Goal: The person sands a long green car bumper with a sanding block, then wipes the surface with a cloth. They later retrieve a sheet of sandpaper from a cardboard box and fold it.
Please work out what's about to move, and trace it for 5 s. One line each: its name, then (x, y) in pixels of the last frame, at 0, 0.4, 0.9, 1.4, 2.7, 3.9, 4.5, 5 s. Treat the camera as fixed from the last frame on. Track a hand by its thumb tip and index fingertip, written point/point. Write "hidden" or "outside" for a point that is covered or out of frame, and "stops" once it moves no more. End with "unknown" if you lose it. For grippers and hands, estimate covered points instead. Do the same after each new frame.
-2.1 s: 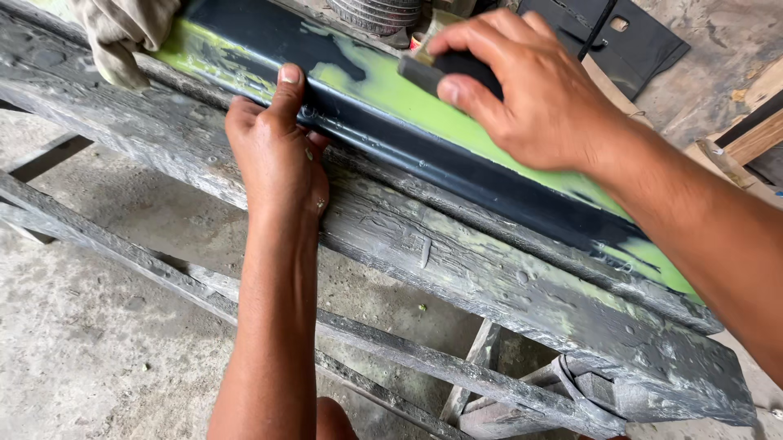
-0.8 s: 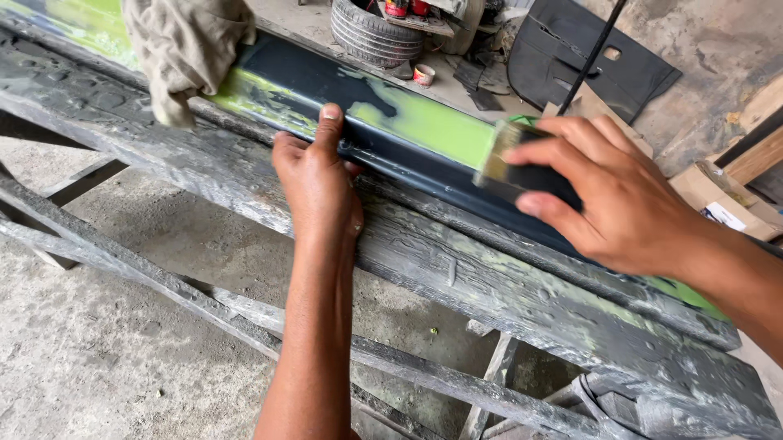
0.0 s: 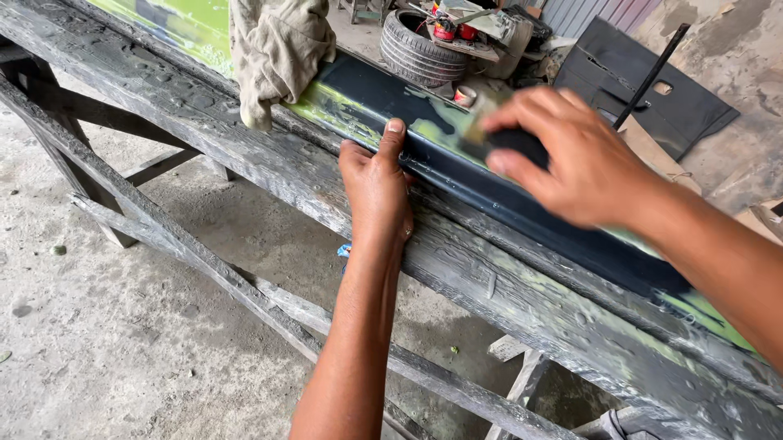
black sanding block: (514, 144) (490, 134) (532, 183) (590, 190) (714, 250) (721, 238) (738, 242) (719, 211)
olive sandpaper sheet: (480, 126) (456, 120) (496, 171) (548, 178) (660, 229) (672, 216) (682, 222) (671, 198)
left hand: (394, 127)/(381, 142) (395, 127)/(376, 161) (395, 124)/(375, 158) (399, 126)/(377, 162) (376, 124)/(354, 166) (372, 128)/(349, 171) stops
right hand: (497, 164)/(490, 137) (476, 155)/(469, 128) (526, 222)/(512, 173) (580, 223)/(562, 181) (689, 283)/(672, 235) (706, 265)/(680, 221) (725, 270)/(693, 227) (704, 229)/(668, 202)

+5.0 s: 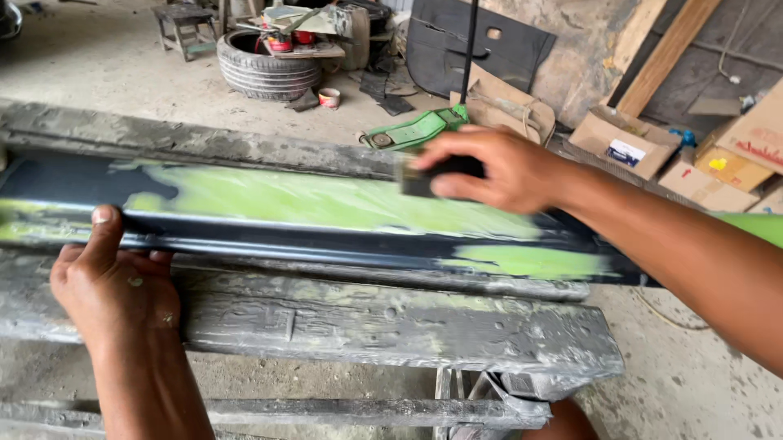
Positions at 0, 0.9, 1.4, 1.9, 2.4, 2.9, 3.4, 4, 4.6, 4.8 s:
black sanding block: (450, 171) (426, 163) (389, 164) (372, 173) (375, 170) (388, 193) (370, 210) (283, 153) (219, 150) (267, 183)
olive sandpaper sheet: (412, 174) (390, 167) (356, 166) (336, 171) (338, 169) (347, 188) (327, 207) (246, 160) (178, 155) (224, 183)
long green and black car bumper: (232, 208) (236, 208) (229, 209) (214, 215) (210, 212) (204, 211) (183, 216) (130, 236) (106, 243) (85, 244)
left hand: (106, 210)/(102, 265) (102, 213)/(102, 268) (105, 210)/(99, 268) (110, 217)/(114, 244) (110, 217)/(115, 244) (119, 215)/(125, 237) (124, 213)/(131, 237) (126, 205)/(124, 250) (121, 207)/(119, 245) (125, 204)/(127, 241)
right hand: (440, 194)/(419, 175) (416, 186)/(394, 171) (380, 185)/(363, 169) (363, 198)/(352, 178) (365, 191)/(353, 176) (382, 221)/(369, 196) (365, 243)/(352, 210) (268, 179)/(261, 157) (201, 172)/(200, 150) (256, 218)/(247, 180)

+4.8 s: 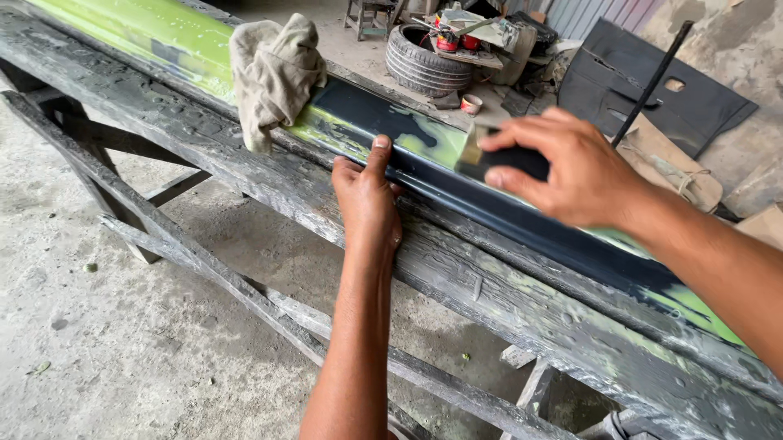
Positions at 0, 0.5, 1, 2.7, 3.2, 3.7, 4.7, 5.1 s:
black sanding block: (511, 160) (483, 125) (490, 118) hidden hidden hidden hidden outside
olive sandpaper sheet: (475, 149) (447, 119) (455, 110) hidden hidden outside outside (779, 413)
beige cloth rag: (276, 78) (276, 78) (276, 78) (597, 86) (313, 82) (313, 68) stops
long green and black car bumper: (438, 159) (439, 165) (446, 163) (539, 182) stops
left hand: (381, 142)/(365, 171) (381, 152)/(374, 167) (379, 152)/(370, 167) (565, 130)/(548, 102) (423, 67)/(345, 13) (749, 309)/(697, 210) (501, 197)/(434, 136) outside
right hand: (495, 186)/(487, 153) (464, 146)/(464, 124) (472, 126)/(465, 118) unknown

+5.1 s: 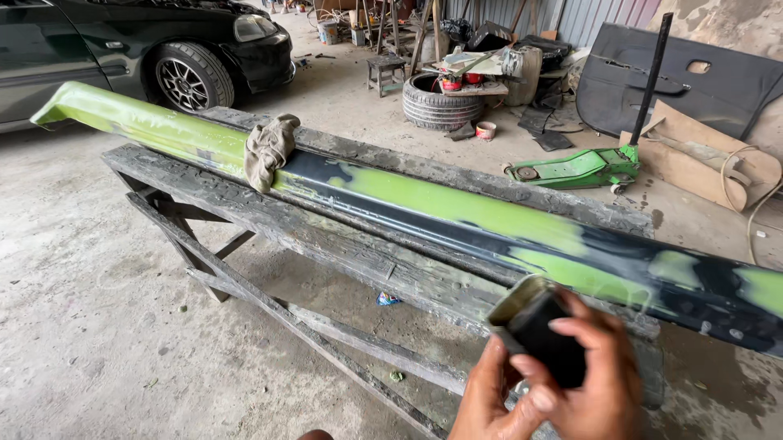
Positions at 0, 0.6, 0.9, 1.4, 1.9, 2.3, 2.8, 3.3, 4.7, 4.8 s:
black sanding block: (547, 340) (562, 337) (514, 338) (509, 351) (522, 360) (526, 306) (490, 184) (529, 231) (497, 186) (495, 182)
olive sandpaper sheet: (519, 306) (474, 331) (473, 330) (477, 320) (498, 310) (500, 276) (461, 178) (498, 227) (473, 183) (471, 179)
left hand: (537, 392)/(522, 319) (449, 342)/(466, 356) (474, 345)/(490, 363) (469, 344)/(477, 358) (500, 349)/(515, 355) (510, 312)/(504, 341) (370, 196)/(370, 223) (366, 194)/(362, 223) stops
right hand: (532, 364)/(576, 322) (593, 347)/(568, 332) (541, 333)/(528, 306) (541, 344)/(524, 315) (547, 362)/(553, 306) (534, 348)/(565, 282) (489, 218)/(491, 170) (512, 255)/(512, 203) (481, 203)/(494, 175) (482, 201)/(492, 174)

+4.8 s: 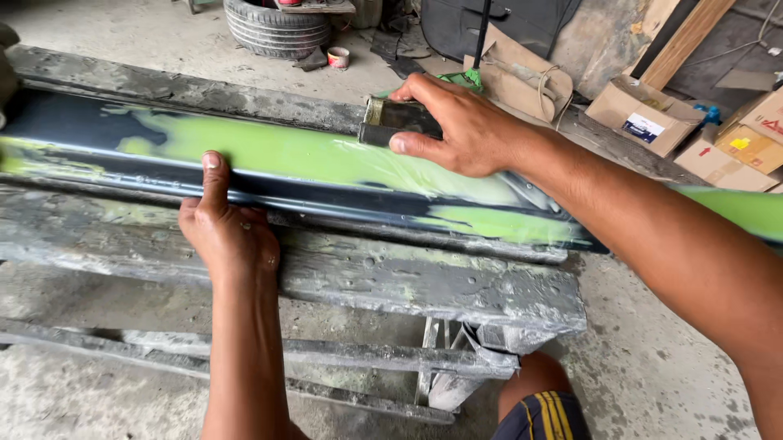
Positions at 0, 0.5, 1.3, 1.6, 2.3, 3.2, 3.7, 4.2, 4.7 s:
black sanding block: (406, 121) (444, 146) (470, 158) (481, 190) (375, 124) (305, 115) (341, 146) (269, 134) (193, 103)
olive sandpaper sheet: (373, 120) (415, 133) (441, 145) (444, 184) (348, 112) (276, 104) (311, 137) (238, 123) (159, 94)
long green and black car bumper: (226, 155) (235, 162) (237, 160) (228, 155) (228, 159) (221, 153) (228, 153) (212, 147) (211, 146)
left hand: (209, 160)/(209, 203) (157, 161)/(150, 210) (155, 161)/(147, 211) (151, 158)/(142, 207) (152, 163)/(153, 196) (158, 154)/(152, 190) (87, 142)/(94, 188) (93, 139)/(97, 179) (97, 140)/(103, 180)
right hand: (396, 150)/(397, 109) (440, 181)/(413, 149) (456, 188)/(433, 157) (461, 226)/(441, 182) (378, 162)/(362, 133) (301, 141)/(284, 113) (339, 175)/(317, 142) (268, 166)/(251, 131) (202, 145)/(192, 113)

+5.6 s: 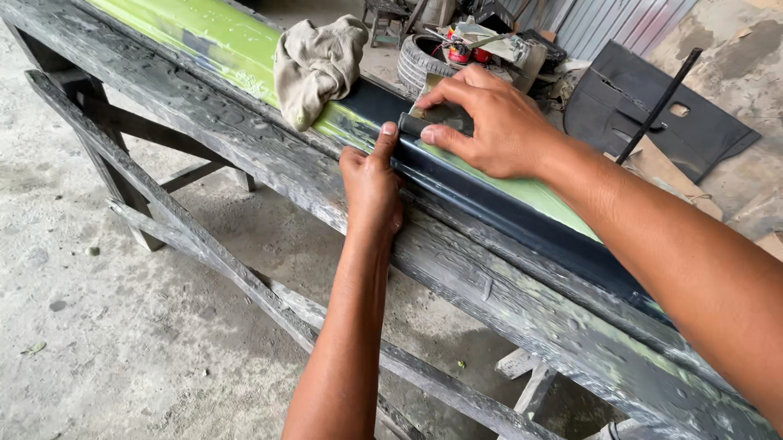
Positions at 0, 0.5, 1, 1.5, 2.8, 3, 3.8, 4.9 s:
black sanding block: (440, 117) (450, 128) (486, 147) (555, 218) (671, 259) (619, 186) (665, 194) (662, 186)
olive sandpaper sheet: (418, 105) (425, 114) (461, 129) (522, 199) (633, 236) (590, 168) (631, 181) (622, 178)
long green and black car bumper: (450, 165) (449, 167) (453, 164) (468, 165) (472, 176) (465, 181) (452, 178) (436, 213)
left hand: (386, 135)/(371, 168) (388, 135)/(377, 157) (385, 140)/(375, 165) (386, 135)/(368, 168) (380, 132)/(359, 169) (379, 136)/(360, 163) (373, 135)/(351, 177) (452, 260)/(463, 263)
right hand: (433, 152)/(427, 127) (444, 156)/(435, 126) (474, 176)/(467, 145) (538, 239)/(523, 193) (652, 278)/(630, 232) (607, 215)/(595, 188) (657, 223)/(629, 198) (661, 217)/(641, 188)

